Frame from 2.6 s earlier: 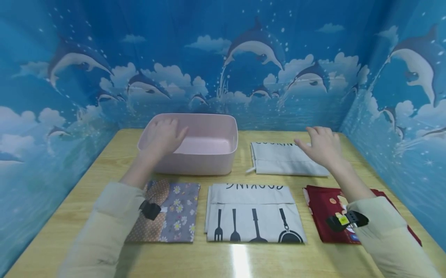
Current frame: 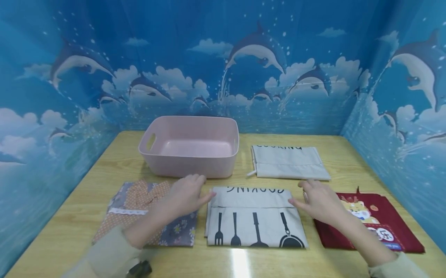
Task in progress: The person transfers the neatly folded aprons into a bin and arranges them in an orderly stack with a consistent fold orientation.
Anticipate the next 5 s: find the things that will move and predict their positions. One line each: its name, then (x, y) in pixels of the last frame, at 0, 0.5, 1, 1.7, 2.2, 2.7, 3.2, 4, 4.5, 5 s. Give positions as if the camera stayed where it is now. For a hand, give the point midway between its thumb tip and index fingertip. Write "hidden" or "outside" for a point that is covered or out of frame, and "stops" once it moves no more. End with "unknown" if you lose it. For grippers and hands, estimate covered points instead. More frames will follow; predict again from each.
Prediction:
white folded apron with utensil print: (255, 215) (255, 215) (255, 215) (255, 215) (255, 216) (255, 215) (256, 215) (253, 214) (248, 212) (245, 210)
left hand: (209, 190) (213, 195) (214, 200) (216, 200) (215, 198) (213, 193) (214, 197) (209, 199) (203, 195) (200, 195)
right hand: (295, 193) (294, 198) (293, 204) (293, 205) (295, 204) (292, 207) (293, 207) (294, 206) (292, 205) (291, 204)

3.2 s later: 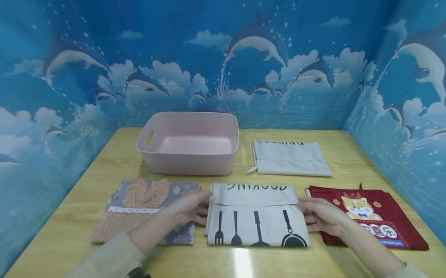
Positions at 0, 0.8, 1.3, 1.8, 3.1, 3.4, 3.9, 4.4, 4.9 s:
white folded apron with utensil print: (256, 213) (254, 212) (248, 210) (246, 208) (231, 177) (225, 168) (214, 154) (206, 145) (198, 138)
left hand: (214, 196) (208, 198) (203, 193) (199, 194) (180, 165) (174, 157) (165, 143) (159, 135) (152, 128)
right hand: (294, 205) (295, 205) (294, 203) (292, 203) (280, 169) (272, 160) (261, 144) (251, 134) (244, 127)

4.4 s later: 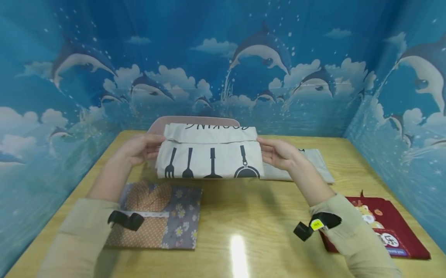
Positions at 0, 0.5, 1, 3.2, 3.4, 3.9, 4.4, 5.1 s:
white folded apron with utensil print: (210, 149) (202, 141) (198, 136) (195, 145) (197, 154) stops
left hand: (165, 138) (158, 131) (155, 125) (152, 121) (151, 121) (156, 122) (160, 128) (155, 137)
right hand: (255, 139) (248, 132) (242, 128) (235, 128) (237, 127) (236, 127) (233, 129) (229, 137)

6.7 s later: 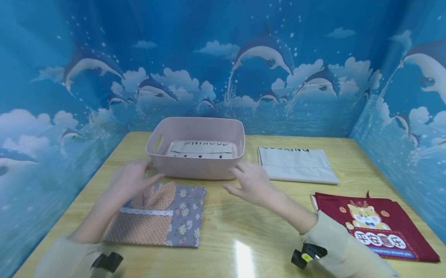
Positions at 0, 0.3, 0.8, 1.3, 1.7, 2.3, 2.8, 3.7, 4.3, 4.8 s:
left hand: (157, 174) (152, 175) (141, 176) (131, 189) (125, 195) (120, 201) (120, 200) (123, 201) (127, 204) (122, 204)
right hand: (226, 180) (220, 186) (212, 191) (206, 199) (202, 205) (199, 204) (199, 204) (197, 206) stops

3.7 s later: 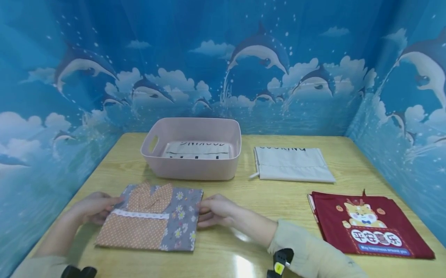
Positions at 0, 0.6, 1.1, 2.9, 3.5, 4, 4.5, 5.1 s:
purple floral apron with peach bow: (153, 216) (154, 217) (154, 217) (154, 207) (150, 204) (151, 199) (156, 191) (169, 184)
right hand: (194, 208) (192, 208) (192, 210) (196, 197) (196, 194) (199, 189) (206, 182) (215, 173)

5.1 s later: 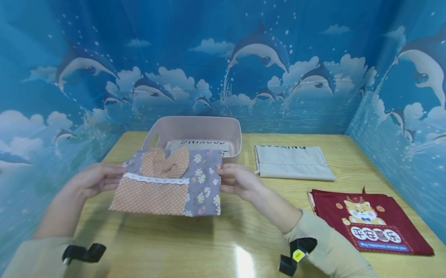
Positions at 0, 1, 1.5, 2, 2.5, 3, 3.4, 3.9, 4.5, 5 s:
purple floral apron with peach bow: (170, 181) (183, 165) (187, 157) (190, 152) (194, 145) (195, 141) (195, 137) (196, 134) (195, 134) (195, 141)
left hand: (126, 169) (141, 154) (145, 147) (148, 143) (152, 136) (153, 133) (155, 129) (155, 124) (154, 122) (152, 122)
right hand: (216, 171) (226, 154) (229, 147) (231, 141) (234, 134) (234, 130) (235, 125) stops

